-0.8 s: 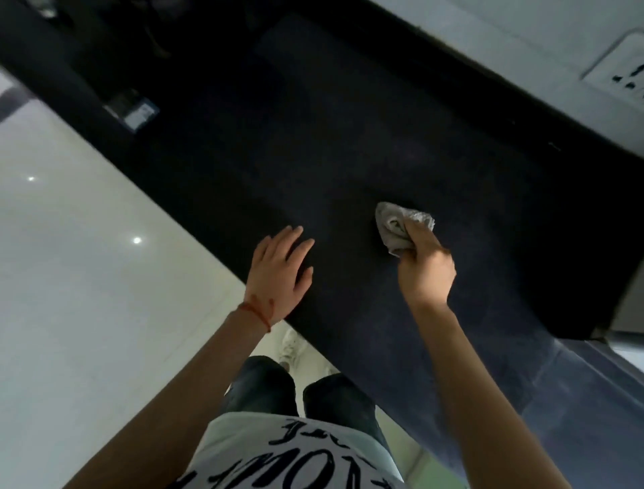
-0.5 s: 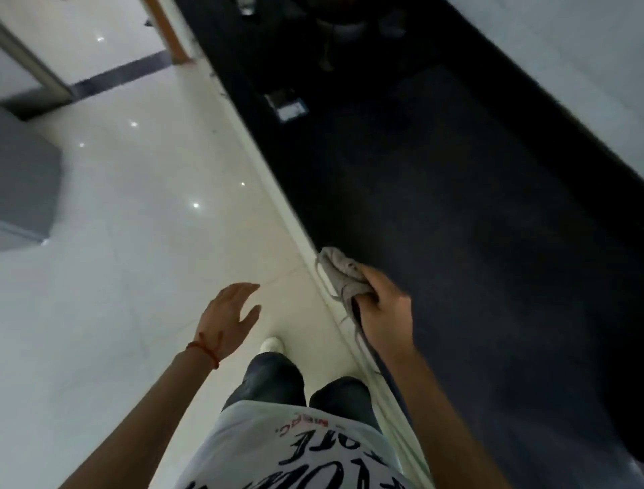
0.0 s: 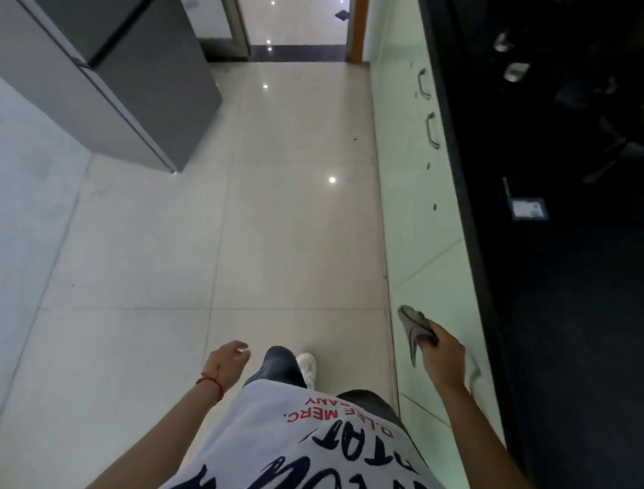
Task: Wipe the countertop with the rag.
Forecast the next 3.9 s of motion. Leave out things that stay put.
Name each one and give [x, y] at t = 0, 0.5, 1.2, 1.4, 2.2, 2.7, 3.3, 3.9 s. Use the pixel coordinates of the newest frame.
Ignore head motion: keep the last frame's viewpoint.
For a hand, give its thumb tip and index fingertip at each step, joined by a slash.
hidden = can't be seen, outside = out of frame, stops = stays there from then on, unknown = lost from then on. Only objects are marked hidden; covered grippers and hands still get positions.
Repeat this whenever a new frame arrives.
gray rag: [415, 327] [395, 251] [363, 108] [363, 88] outside outside outside outside
left hand: [247, 353]/[248, 350] [274, 214]/[277, 220] [242, 130]/[245, 140] [248, 78]/[252, 82] outside outside outside outside
right hand: [420, 336]/[419, 319] [400, 252]/[399, 251] [365, 104]/[364, 108] [363, 84]/[362, 91] outside outside outside outside

